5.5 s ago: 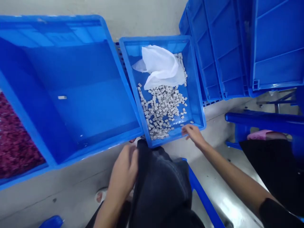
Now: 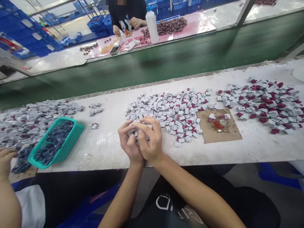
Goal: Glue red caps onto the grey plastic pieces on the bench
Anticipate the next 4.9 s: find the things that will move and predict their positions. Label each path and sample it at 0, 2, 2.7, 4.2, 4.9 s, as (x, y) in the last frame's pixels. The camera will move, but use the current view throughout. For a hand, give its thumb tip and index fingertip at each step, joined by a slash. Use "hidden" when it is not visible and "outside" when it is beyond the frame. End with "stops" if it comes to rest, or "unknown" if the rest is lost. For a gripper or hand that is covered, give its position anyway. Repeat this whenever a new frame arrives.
right hand: (139, 131)/(130, 125) outside outside outside outside/(175, 227)

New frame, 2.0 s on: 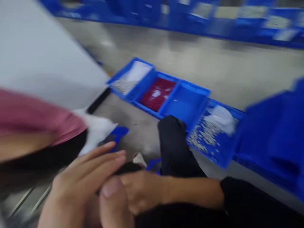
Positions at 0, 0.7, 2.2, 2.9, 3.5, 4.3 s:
handful of grey plastic pieces: hidden (210, 126) (208, 123) (206, 135) (204, 137) (200, 137)
left hand: (96, 224)/(103, 198) (208, 124)/(209, 119) (206, 120)/(210, 125) (205, 133)/(204, 133) (204, 135)/(202, 136) (199, 137)/(200, 138)
right hand: (120, 198)/(121, 205) (217, 132)/(220, 134) (210, 125)/(208, 125) (206, 137)/(209, 140) (204, 138)/(205, 141) (199, 136)/(199, 138)

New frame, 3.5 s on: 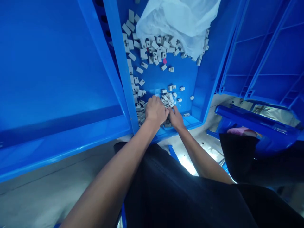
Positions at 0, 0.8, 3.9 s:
handful of grey plastic pieces: (168, 110) (163, 120) hidden
left hand: (166, 107)/(163, 108) (162, 122)/(163, 117) unknown
right hand: (166, 107)/(168, 107) (158, 111)/(159, 112) unknown

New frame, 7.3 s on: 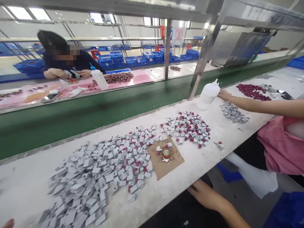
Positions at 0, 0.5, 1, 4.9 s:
right hand: (181, 185)/(180, 188) (180, 175)/(179, 174) (183, 163)/(180, 165) (172, 95)/(175, 91)

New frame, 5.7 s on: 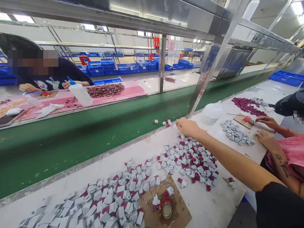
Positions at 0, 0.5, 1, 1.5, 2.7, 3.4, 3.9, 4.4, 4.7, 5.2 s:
grey piece with red cap: (167, 123) (167, 123) (170, 124) (203, 135) hidden (205, 219) (199, 220) outside outside outside
grey piece with red cap: (155, 122) (155, 122) (161, 124) (160, 134) (146, 189) hidden hidden hidden hidden hidden
right hand: (174, 130)/(176, 126) (165, 125)/(165, 119) (164, 126)/(165, 122) (201, 137)/(196, 135) unknown

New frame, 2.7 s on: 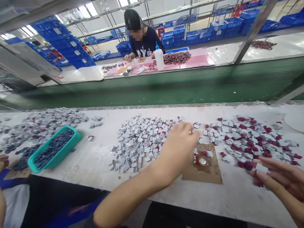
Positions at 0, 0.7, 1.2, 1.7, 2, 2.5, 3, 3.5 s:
grey piece with red cap: hidden (239, 182) (233, 178) (215, 167) (210, 164) (217, 167) (220, 169) (223, 169)
grey plastic block: hidden hidden (193, 175) (196, 169) (195, 166) (198, 162) (209, 162) (205, 164)
left hand: (188, 140)/(196, 138) (145, 142)/(144, 140) (197, 176)/(193, 172) (200, 172)/(197, 167) (200, 170)/(197, 165) (205, 165)/(201, 160) (216, 166)/(213, 161) (212, 169)/(211, 164)

